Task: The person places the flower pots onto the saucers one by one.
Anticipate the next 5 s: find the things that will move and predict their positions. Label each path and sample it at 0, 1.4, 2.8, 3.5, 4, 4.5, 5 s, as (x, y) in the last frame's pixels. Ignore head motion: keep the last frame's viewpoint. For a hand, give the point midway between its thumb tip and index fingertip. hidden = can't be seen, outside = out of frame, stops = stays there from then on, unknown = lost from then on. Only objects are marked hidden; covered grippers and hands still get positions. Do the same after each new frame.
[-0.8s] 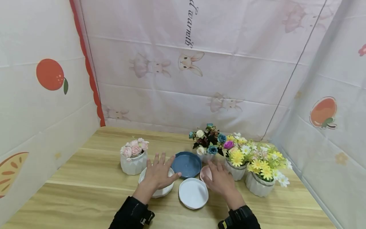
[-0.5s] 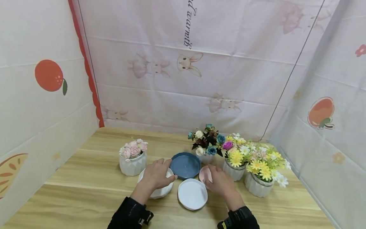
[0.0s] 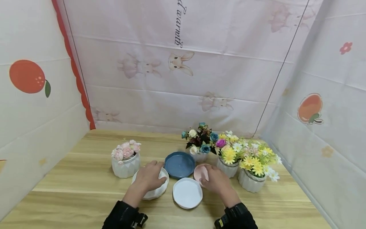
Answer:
left hand: (163, 170) (135, 157) (120, 154) stops
right hand: (199, 172) (169, 182) (166, 182) stops

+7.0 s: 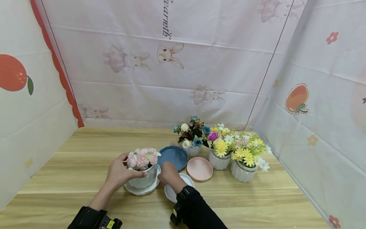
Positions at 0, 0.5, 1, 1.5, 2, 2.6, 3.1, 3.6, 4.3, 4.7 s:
white pot with pink roses: (142, 170) (143, 172) (141, 171) (133, 168) (125, 167) (119, 166) stops
large white scalloped saucer: (142, 179) (143, 180) (141, 179) (134, 176) (126, 174) (120, 173) stops
left hand: (136, 162) (137, 165) (135, 164) (126, 161) (117, 159) (111, 158) (111, 162) (104, 173) (111, 186) (123, 188)
right hand: (158, 178) (158, 179) (156, 178) (150, 176) (143, 175) (140, 175) (137, 180) (141, 180) (152, 176) (159, 171)

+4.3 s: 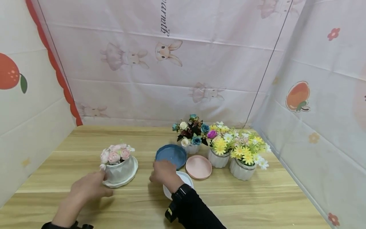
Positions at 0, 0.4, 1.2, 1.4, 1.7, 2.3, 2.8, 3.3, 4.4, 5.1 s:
left hand: (110, 185) (122, 187) (139, 178) (144, 175) (147, 172) (152, 169) (157, 163) (154, 159) (155, 157) (148, 158)
right hand: (151, 175) (158, 169) (174, 164) (177, 164) (180, 165) (188, 164) (189, 157) (190, 149) (191, 142) (191, 141)

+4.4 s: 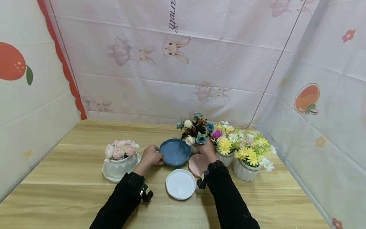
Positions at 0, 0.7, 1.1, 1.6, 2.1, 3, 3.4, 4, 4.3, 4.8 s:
blue saucer: (174, 152) (168, 151) (166, 153) (165, 153) (166, 153) (166, 153) (166, 153) (166, 154) stops
white pot with blue and cream roses: (196, 133) (195, 133) (195, 133) (195, 133) (196, 132) (195, 130) (182, 131) (170, 135) (167, 138) (165, 140)
left hand: (159, 154) (152, 155) stops
right hand: (194, 141) (195, 140) (193, 136) (191, 141) (191, 139) (189, 136) (178, 135) (167, 142) (164, 144) (163, 147)

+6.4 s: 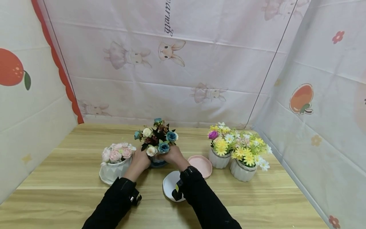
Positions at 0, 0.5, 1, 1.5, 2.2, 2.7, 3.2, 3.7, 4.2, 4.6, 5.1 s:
right hand: (156, 151) (165, 159) (166, 160) (176, 158) (190, 165) (198, 166) (201, 166) (214, 163) (222, 157) (218, 153) (216, 152)

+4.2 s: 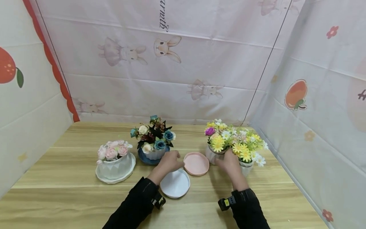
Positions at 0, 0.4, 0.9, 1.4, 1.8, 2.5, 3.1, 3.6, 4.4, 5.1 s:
pink saucer: (196, 163) (196, 163) (196, 163) (196, 164) (196, 163) (195, 158) (186, 155) stops
left hand: (179, 160) (177, 161) (178, 161) (182, 164) (181, 163) (180, 157) (173, 156) stops
right hand: (219, 154) (215, 149) (213, 149) (212, 150) (212, 150) (212, 152) (213, 150) (213, 149) (219, 149) (216, 147)

